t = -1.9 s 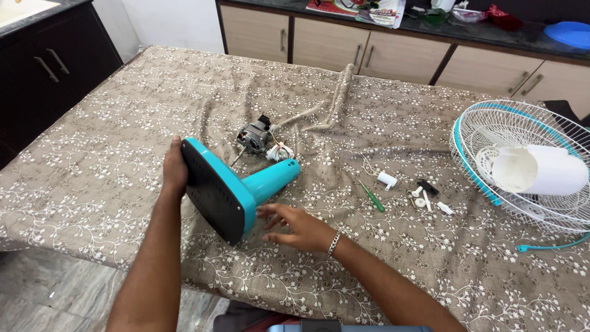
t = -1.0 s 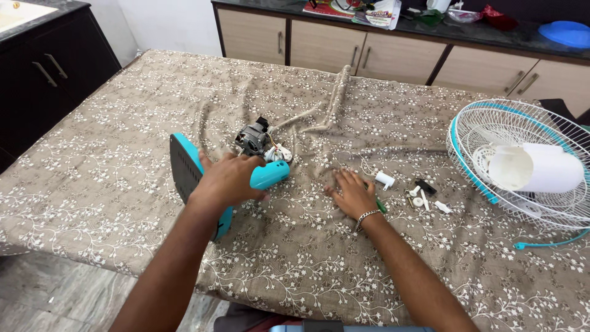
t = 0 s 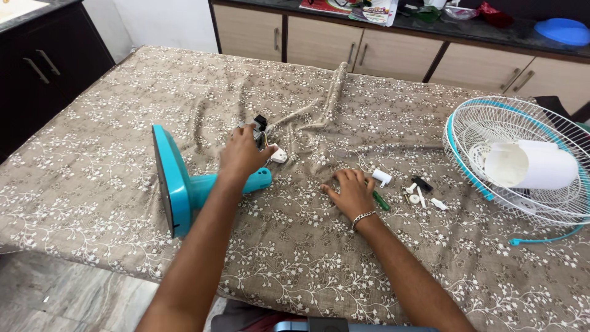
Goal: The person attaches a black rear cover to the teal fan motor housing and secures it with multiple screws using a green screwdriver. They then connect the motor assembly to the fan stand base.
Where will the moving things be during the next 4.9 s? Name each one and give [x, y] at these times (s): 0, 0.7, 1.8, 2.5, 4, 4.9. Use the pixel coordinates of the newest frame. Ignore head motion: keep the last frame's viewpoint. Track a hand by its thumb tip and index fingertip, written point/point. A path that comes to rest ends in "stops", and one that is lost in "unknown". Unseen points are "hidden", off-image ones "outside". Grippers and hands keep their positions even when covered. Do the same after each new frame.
teal fan stand base: [194, 188] [194, 188] [194, 188] [195, 195] [198, 176] [197, 178]
grey fan motor with white bracket and wires: [255, 132] [252, 133] [284, 140] [321, 162] [316, 176] [320, 177]
left hand: [276, 151]/[251, 125] [271, 152]/[265, 150] [271, 162]/[275, 149] [273, 176]/[299, 171] [244, 206]/[264, 183] [249, 208]/[258, 178]
right hand: [322, 187]/[335, 175] [323, 188]/[328, 184] [323, 181]/[333, 173] [326, 182]/[337, 166] [309, 203]/[312, 154] [315, 190]/[328, 158]

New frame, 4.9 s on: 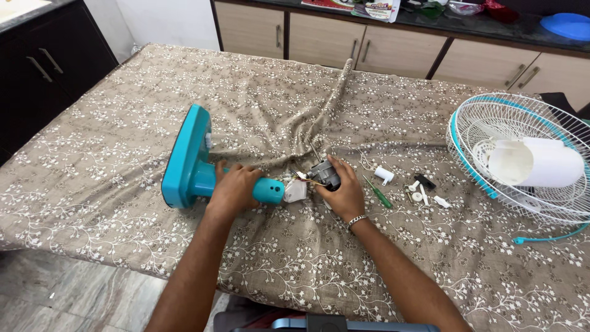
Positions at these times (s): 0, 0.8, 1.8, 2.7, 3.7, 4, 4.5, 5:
teal fan stand base: [200, 175] [203, 180] [213, 159] [209, 157] [208, 159] [208, 159] [205, 157] [194, 178]
left hand: [251, 206]/[261, 175] [259, 200]/[272, 171] [294, 201]/[299, 191] [271, 206]/[280, 178] [272, 211]/[286, 177] [276, 205]/[285, 170] [265, 199]/[276, 172] [272, 202]/[275, 168]
right hand: [318, 188]/[330, 156] [312, 184]/[327, 158] [312, 188]/[321, 163] [312, 188]/[319, 163] [300, 203]/[296, 196] [297, 210]/[296, 200] [286, 208]/[296, 186] [300, 213]/[288, 195]

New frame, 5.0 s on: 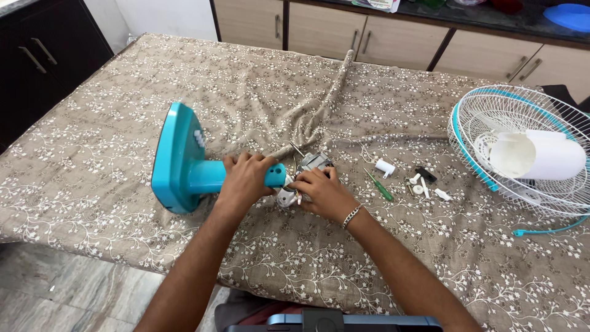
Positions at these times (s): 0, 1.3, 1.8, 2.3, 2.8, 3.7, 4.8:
grey fan motor with white bracket and wires: [314, 165] [318, 171] [325, 162] [332, 160] [328, 162] [321, 166] [337, 154]
left hand: [273, 196]/[277, 162] [276, 215]/[278, 176] [273, 179]/[279, 155] [277, 183]/[284, 166] [269, 177]/[278, 174] [264, 198]/[259, 196] [268, 152]/[265, 139]
right hand: [301, 207]/[290, 189] [309, 178]/[314, 155] [320, 168]/[333, 149] [326, 163]/[341, 148] [320, 164]/[338, 150] [312, 176]/[331, 154] [330, 162]/[351, 144]

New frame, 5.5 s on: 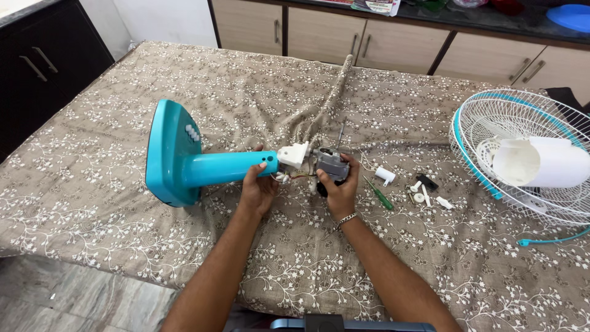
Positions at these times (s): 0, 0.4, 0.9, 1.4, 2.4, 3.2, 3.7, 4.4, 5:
teal fan stand base: [192, 166] [190, 167] [188, 166] [187, 164] [196, 165] [200, 166] [198, 168] [198, 170] [205, 163]
left hand: [263, 165]/[263, 146] [263, 166]/[261, 148] [260, 167]/[261, 150] [256, 167]/[259, 153] [268, 171]/[270, 153] [276, 173]/[278, 165] [277, 177]/[280, 169] stops

